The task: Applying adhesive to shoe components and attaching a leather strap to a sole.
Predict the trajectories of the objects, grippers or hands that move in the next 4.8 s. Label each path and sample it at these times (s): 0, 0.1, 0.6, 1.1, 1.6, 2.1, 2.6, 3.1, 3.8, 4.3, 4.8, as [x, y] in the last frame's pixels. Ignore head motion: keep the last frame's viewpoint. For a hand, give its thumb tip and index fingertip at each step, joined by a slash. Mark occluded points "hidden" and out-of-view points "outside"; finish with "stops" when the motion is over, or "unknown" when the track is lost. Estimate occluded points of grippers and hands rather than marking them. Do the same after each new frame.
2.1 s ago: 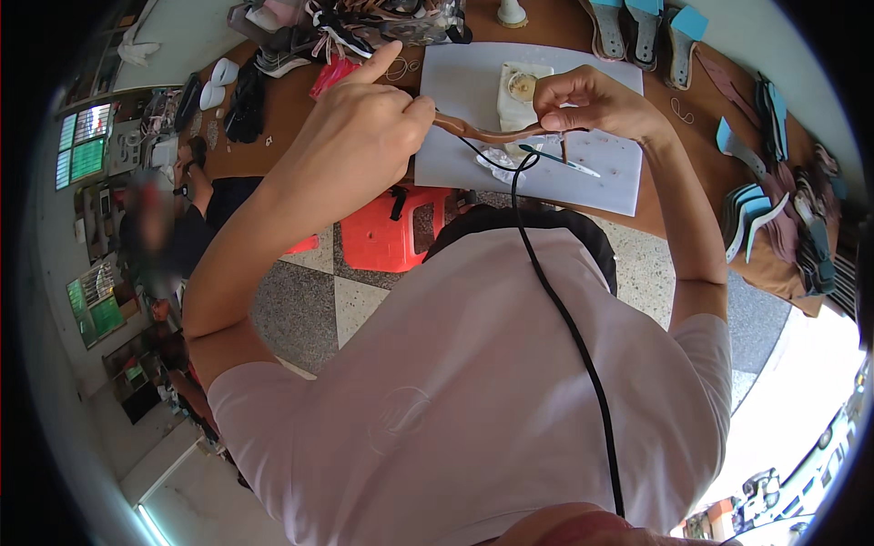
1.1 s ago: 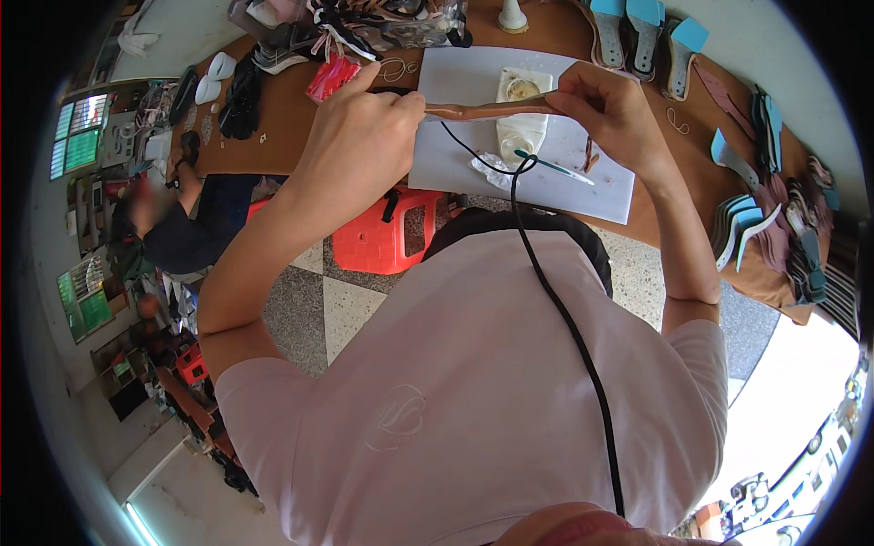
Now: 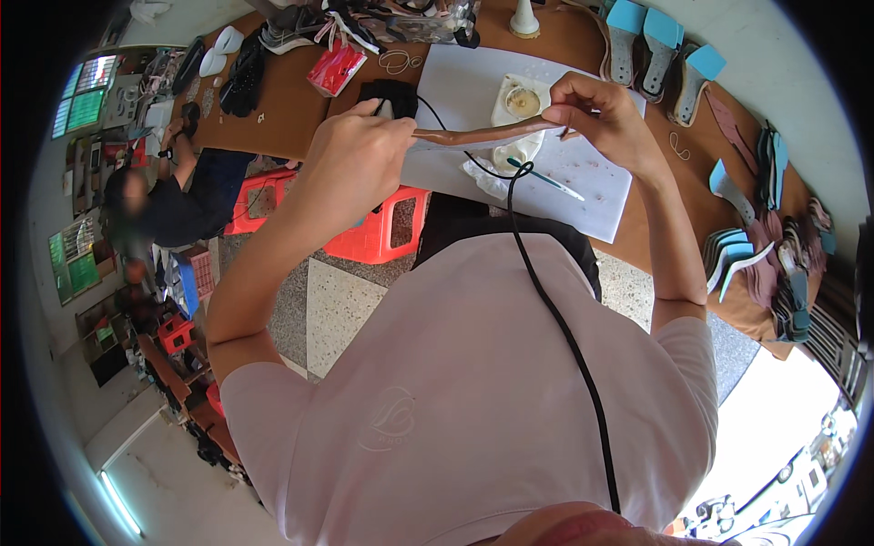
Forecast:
grey insole with blue toe: [437, 139] [437, 133] [392, 88] [343, 112] [329, 133] [334, 130] [342, 146] [346, 146] [354, 147] [372, 155] [380, 149]
brown leather strap: [516, 128] [517, 120] [477, 39] [392, 60] [375, 77] [381, 73] [380, 93] [386, 92] [394, 94] [411, 100] [420, 95]
white thread cone: [524, 19] [524, 19] [524, 19] [524, 19] [524, 19] [570, 31] [580, 22] stops
left hand: [405, 140]/[408, 125] [405, 133]/[409, 119] [347, 97]/[346, 85] [293, 134]/[296, 125] [289, 149]/[291, 141] [296, 146]/[297, 137] [296, 167]/[299, 160] [305, 165]/[307, 158] [311, 164]/[315, 155] [326, 173]/[329, 162] [336, 167]/[338, 155]
right hand: [549, 111]/[553, 110] [549, 104]/[552, 103] [526, 24]/[523, 24] outside/[559, 3] outside [568, 36]/[585, 34] [544, 10]/[572, 2] outside/[565, 5] stops

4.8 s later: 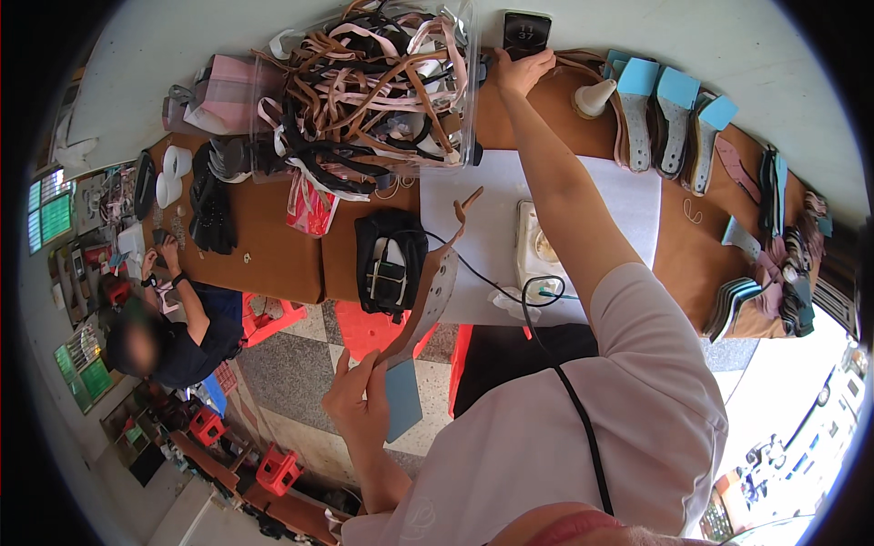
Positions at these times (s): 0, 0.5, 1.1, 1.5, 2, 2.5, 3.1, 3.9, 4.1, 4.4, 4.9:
grey insole with blue toe: [414, 332] [412, 331] [410, 345] [407, 336] [428, 331] [513, 350] [547, 361] [550, 359] [545, 358] [548, 348] [550, 363]
brown leather strap: [437, 251] [436, 248] [423, 262] [422, 246] [437, 220] [555, 217] [612, 241] [625, 269] [611, 284] [608, 283] [623, 315]
left hand: [375, 363]/[374, 351] [375, 360]/[372, 346] [378, 377]/[375, 362] [375, 368]/[370, 357] [397, 364]/[387, 355] [467, 374]/[463, 355] [517, 367]/[513, 355] [534, 358]/[536, 344] [530, 363]/[538, 343] [536, 359]/[551, 335] [538, 375]/[556, 341]
right hand: [496, 49]/[549, 48] [500, 47]/[550, 45] [502, 39]/[549, 40] [497, 33]/[553, 35] [536, 179]/[530, 154] [536, 356]/[517, 301] [549, 355]/[567, 337] [547, 348]/[565, 343] [541, 349]/[557, 339] [536, 344]/[556, 330] [544, 352]/[564, 341]

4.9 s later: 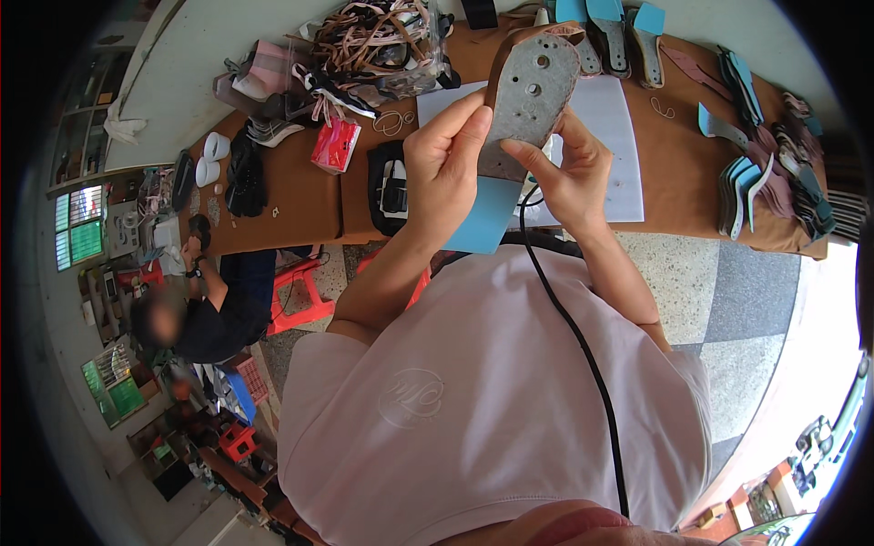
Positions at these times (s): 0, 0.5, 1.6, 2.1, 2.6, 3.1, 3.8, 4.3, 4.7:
grey insole with blue toe: [511, 134] [521, 139] [537, 156] [542, 155] [553, 154] [504, 170] [420, 183] [427, 192] [433, 202]
brown leather strap: [516, 35] [527, 44] [551, 71] [558, 77] [570, 89] [542, 126] [527, 190] [527, 190] [531, 184]
left hand: [489, 113]/[494, 88] [509, 119]/[504, 74] [512, 133]/[529, 102] [533, 126]/[551, 121] [550, 134]/[552, 126] [497, 153]/[500, 140] [482, 203]/[489, 184] stops
right hand: [510, 143]/[524, 129] [515, 148]/[528, 131] [532, 163]/[549, 149] [532, 164]/[551, 151] [531, 169]/[549, 153] [610, 163]/[632, 126] [551, 191]/[551, 195] [554, 191]/[553, 189] [557, 185]/[558, 181]

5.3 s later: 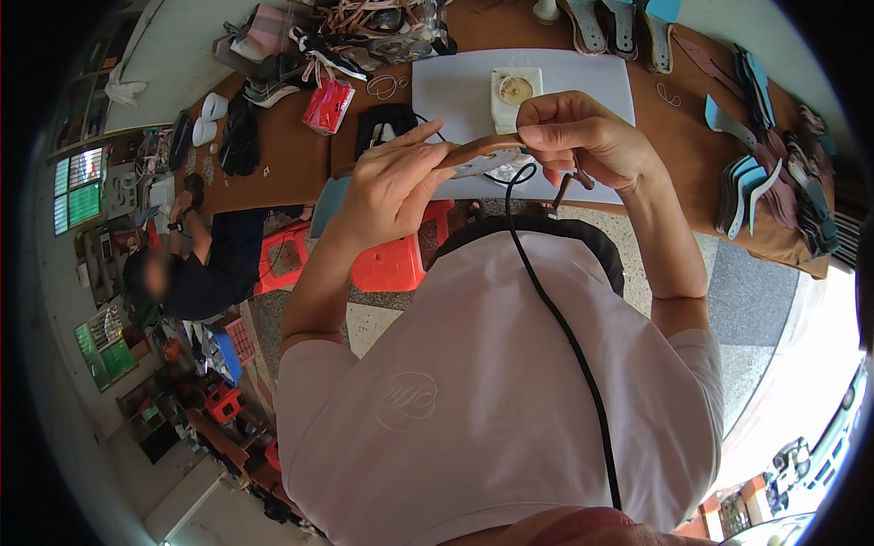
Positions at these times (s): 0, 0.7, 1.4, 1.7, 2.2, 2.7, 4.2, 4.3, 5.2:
grey insole with blue toe: [437, 167] [452, 158] [480, 141] [492, 146] [492, 154] [458, 149] [446, 244] [451, 248] [460, 247]
brown leather strap: [503, 141] [501, 126] [515, 75] [524, 77] [518, 88] [504, 95] [531, 178] [535, 184] [540, 190]
left hand: [449, 169]/[447, 147] [449, 156]/[447, 141] [470, 118]/[476, 104] [484, 109]/[495, 87] [478, 91]/[492, 84] [458, 85]/[472, 79] [509, 167]/[526, 185] [512, 172]/[528, 190] [514, 168]/[532, 182]
right hand: [525, 135]/[527, 147] [524, 118]/[533, 128] [500, 123]/[516, 118] [509, 115]/[528, 118] [500, 122]/[514, 118] [510, 122]/[528, 109] [548, 185]/[544, 179] [550, 191]/[548, 182] [551, 195]/[555, 192]

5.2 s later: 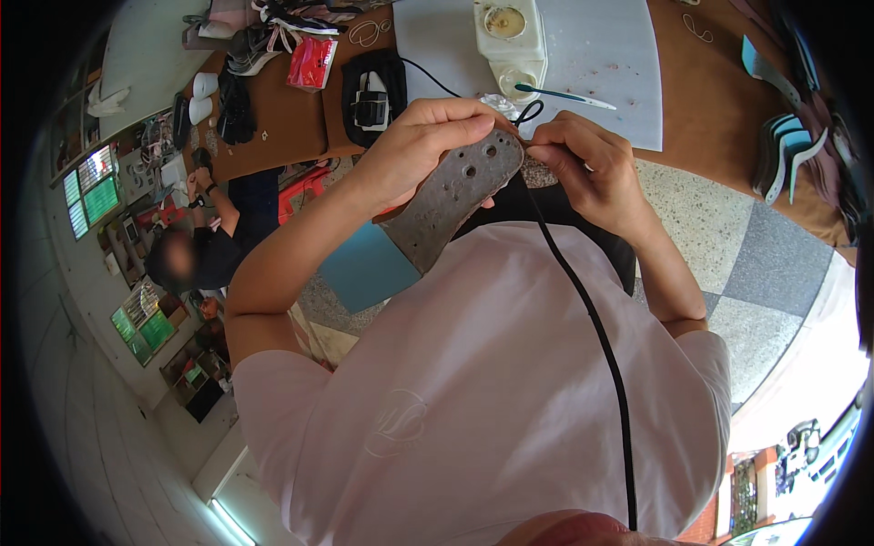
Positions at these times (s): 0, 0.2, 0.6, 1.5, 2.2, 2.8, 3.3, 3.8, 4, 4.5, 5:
grey insole with blue toe: [432, 216] [429, 213] [427, 207] [429, 171] [422, 171] [419, 207] [375, 205] [367, 210] [390, 215] [307, 315] [324, 295]
brown leather strap: [524, 145] [519, 142] [511, 140] [484, 88] [503, 64] [505, 95] [500, 115] [491, 163] [510, 155] [309, 210] [351, 217]
left hand: [489, 122]/[516, 135] [481, 118]/[508, 126] [468, 112]/[494, 116] [435, 62]/[458, 62] [428, 51]/[454, 52] [456, 97]/[485, 108] [417, 116]/[446, 128] [412, 159]/[429, 162] [411, 158]/[431, 158] [255, 287]/[267, 266] [296, 258]/[307, 247]
right hand: [538, 150]/[543, 147] [531, 147]/[536, 143] [522, 145]/[526, 139] [504, 125]/[500, 115] [542, 89]/[534, 88] [535, 95]/[530, 90] [566, 120]/[560, 106] [565, 187]/[559, 176] [580, 164]/[578, 152] [597, 118]/[594, 103] [557, 168]/[556, 161]

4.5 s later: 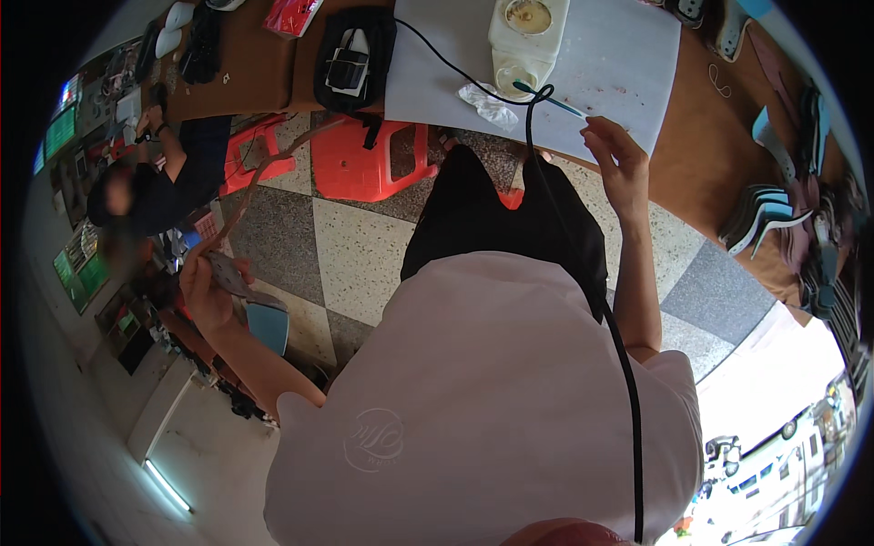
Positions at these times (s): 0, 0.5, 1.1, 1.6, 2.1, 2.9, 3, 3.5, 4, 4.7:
grey insole with blue toe: [246, 289] [264, 264] [322, 285] [352, 282] [347, 266] [338, 266] [338, 266] [346, 265] [365, 237] [396, 217]
brown leather strap: [259, 172] [302, 182] [338, 208] [382, 215] [370, 194] [375, 193] [376, 195] [375, 189] [390, 166] [414, 164]
red plastic stool: [511, 199] [511, 199] [511, 199] [511, 199] [511, 199] [492, 254] [493, 254] [502, 226] [518, 177] [500, 157]
left hand: [193, 257]/[207, 232] [238, 221]/[251, 209] [319, 242]/[331, 240] [356, 240]/[365, 237] [348, 224]/[357, 221] [343, 236]/[351, 233] [342, 237]/[350, 234] [349, 232]/[357, 227] [368, 203]/[377, 198] [394, 187]/[402, 180]
right hand: [590, 134]/[591, 118] [528, 166]/[528, 158] [541, 206]/[547, 203] [559, 186]/[562, 189] [550, 140]/[550, 109] [475, 243]/[486, 234] [472, 252]/[486, 243] [496, 221]/[499, 220] [521, 179]/[523, 174] [510, 143]/[520, 143]

